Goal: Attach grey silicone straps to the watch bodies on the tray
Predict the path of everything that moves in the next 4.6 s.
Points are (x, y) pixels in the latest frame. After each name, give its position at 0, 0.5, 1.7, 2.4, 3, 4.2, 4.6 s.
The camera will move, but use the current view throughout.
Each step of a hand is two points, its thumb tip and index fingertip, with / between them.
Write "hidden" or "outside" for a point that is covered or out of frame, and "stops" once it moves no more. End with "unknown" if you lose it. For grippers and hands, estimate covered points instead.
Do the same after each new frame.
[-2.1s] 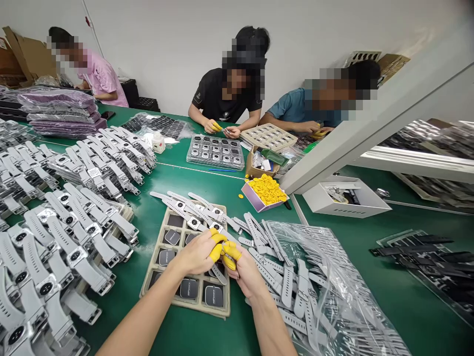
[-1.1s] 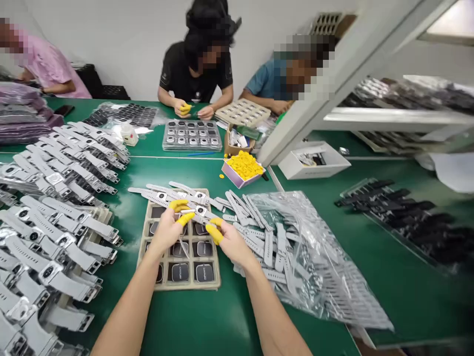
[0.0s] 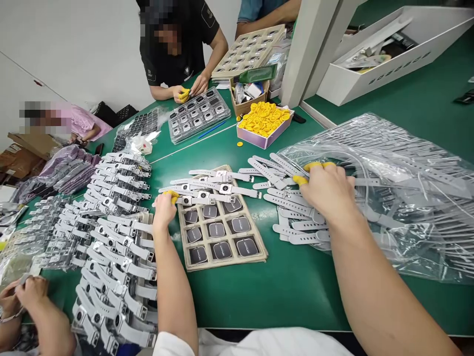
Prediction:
square silver watch body: (210, 212) hidden hidden (220, 208) (227, 210) (226, 212) (217, 210)
grey perforated silicone strap: hidden (302, 165) (227, 214) (230, 218) (228, 223) (228, 220) (232, 224)
left hand: (171, 202)/(175, 198) (226, 210)/(228, 210) unknown
right hand: (301, 175)/(306, 171) (299, 168)/(305, 161) (221, 207)/(223, 212) (221, 214)/(226, 217) (219, 215)/(223, 220) (218, 215)/(227, 219) (218, 210)/(223, 219)

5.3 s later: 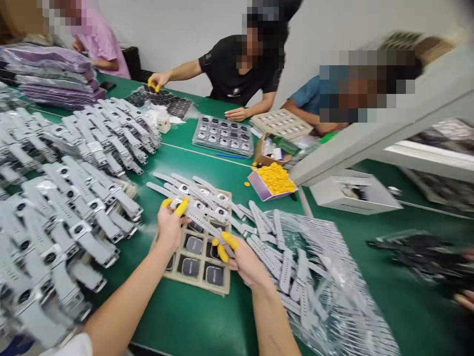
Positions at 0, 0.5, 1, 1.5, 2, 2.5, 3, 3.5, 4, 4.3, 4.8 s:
square silver watch body: (176, 205) (212, 230) (215, 230) (213, 233) (214, 231) (214, 234) (213, 235) (213, 228) (203, 219) (202, 217) (216, 231)
grey perforated silicone strap: (200, 220) (209, 266) (216, 265) (207, 263) (207, 263) (201, 267) (201, 268) hidden hidden hidden (201, 229)
grey silicone buckle strap: (227, 248) (217, 237) (220, 237) (219, 237) (219, 238) (219, 238) (220, 236) (221, 235) (221, 231) (219, 231) (232, 235)
left hand: (187, 201)/(176, 200) (205, 239)/(222, 224) (206, 235)/(221, 223) (209, 239)/(221, 227) (209, 235)/(219, 226) (207, 234)/(219, 229) (205, 239)/(216, 235) (206, 235)/(219, 222) (202, 222)/(204, 207) (199, 220)/(203, 206) (201, 224)/(200, 223)
right hand: (220, 232)/(215, 243) (210, 240)/(212, 244) (216, 234)/(216, 241) (216, 232)/(219, 241) (217, 231)/(220, 240) (214, 232)/(218, 241) (213, 233)/(218, 243) (218, 228)/(216, 238) (220, 237)/(217, 238) (220, 240)/(217, 243) (244, 240)/(237, 236)

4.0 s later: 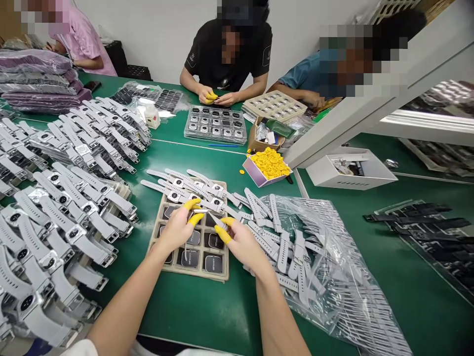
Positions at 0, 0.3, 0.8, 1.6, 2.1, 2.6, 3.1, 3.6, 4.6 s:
square silver watch body: (200, 211) (199, 209) (214, 221) stops
grey perforated silicone strap: hidden hidden (199, 221) (201, 209) (201, 209) (201, 209) hidden hidden hidden
grey silicone buckle strap: (218, 221) (216, 221) (230, 224) (234, 227) (234, 227) (234, 227) hidden hidden hidden
square silver watch body: hidden hidden hidden hidden hidden (191, 213) (204, 213) (207, 218) (207, 217)
grey perforated silicone strap: hidden hidden hidden hidden (262, 209) (252, 227) (214, 237) stops
left hand: (199, 214)/(200, 199) (196, 212)/(198, 198) (197, 216)/(197, 215) (192, 212)/(197, 210) (188, 226)/(192, 226) (191, 217)/(191, 220) (203, 222)/(210, 214) (202, 223)/(219, 214) (205, 223)/(215, 213)
right hand: (217, 227)/(215, 228) (217, 229)/(215, 233) (242, 227)/(236, 224) (256, 218)/(261, 217) (263, 214)/(264, 214) (264, 207)/(260, 209) (209, 226)/(209, 231) (211, 226)/(211, 231) (212, 221)/(213, 227)

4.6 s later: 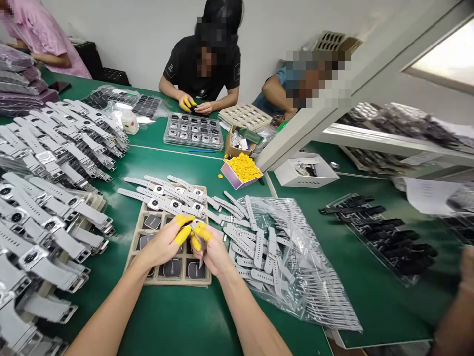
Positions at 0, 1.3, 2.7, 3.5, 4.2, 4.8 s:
square silver watch body: (190, 223) (189, 224) (188, 226) (189, 232) (178, 218) (178, 221)
grey perforated silicone strap: (199, 240) (190, 250) (185, 260) (184, 261) (160, 213) (161, 212)
grey silicone buckle strap: hidden (198, 249) (193, 231) (194, 227) stops
left hand: (188, 229)/(197, 219) (177, 231)/(194, 218) (182, 232)/(196, 223) (184, 233)/(195, 229) (163, 219)/(170, 211) (157, 210)/(155, 208)
right hand: (194, 226)/(196, 233) (187, 230)/(188, 236) (191, 229)/(192, 234) (190, 230)/(193, 237) (201, 227)/(198, 233) (211, 223)/(211, 221)

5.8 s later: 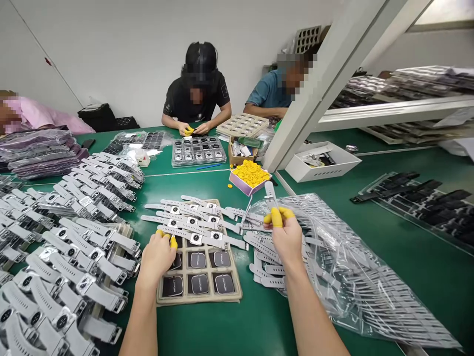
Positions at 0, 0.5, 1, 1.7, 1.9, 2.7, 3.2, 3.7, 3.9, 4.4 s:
square silver watch body: hidden (185, 234) (204, 242) (205, 241) (204, 238) (205, 238) (165, 229) (206, 241) (205, 242) (208, 240)
grey perforated silicone strap: (271, 196) (239, 246) (213, 256) (214, 255) (215, 252) (216, 250) (188, 241) (213, 275) (213, 274) (218, 269)
grey silicone buckle strap: (258, 219) (239, 217) hidden hidden hidden hidden (212, 265) (215, 258) (216, 255) (219, 249)
left hand: (169, 241)/(170, 246) (192, 233)/(189, 231) (200, 250)/(214, 234) (203, 247)/(215, 234) (201, 245)/(213, 232) (207, 245)/(213, 233) (176, 221)/(172, 223) (205, 248)/(216, 234) (203, 246)/(216, 233) (206, 245)/(216, 233)
right hand: (272, 208)/(271, 212) (232, 231)/(230, 236) (207, 249)/(208, 254) (208, 248)/(213, 253) (209, 245)/(212, 250) (212, 242)/(215, 249) (202, 250)/(203, 265) (207, 249)/(211, 253) (207, 248)/(212, 252) (211, 243)/(216, 249)

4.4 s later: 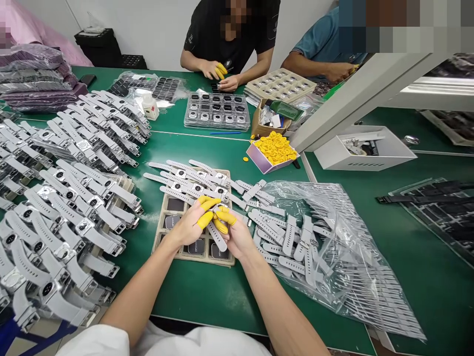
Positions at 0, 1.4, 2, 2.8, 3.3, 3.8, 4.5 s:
square silver watch body: (215, 209) (194, 207) (198, 209) (198, 209) (197, 208) stops
grey perforated silicone strap: (217, 236) (176, 197) (180, 200) (178, 200) (179, 199) (180, 197) (176, 197)
grey silicone buckle strap: (223, 219) (208, 217) hidden hidden hidden hidden (209, 212)
left hand: (209, 212)/(222, 202) (160, 201)/(172, 199) (157, 199)/(168, 195) (165, 203)/(165, 204) (168, 196)/(164, 190) (168, 193)/(162, 185) (163, 186)/(152, 174)
right hand: (216, 211)/(219, 218) (203, 218)/(203, 208) (201, 220)/(198, 213) (203, 222)/(199, 214) (203, 219)/(200, 209) (205, 219)/(197, 209) (200, 217)/(197, 205)

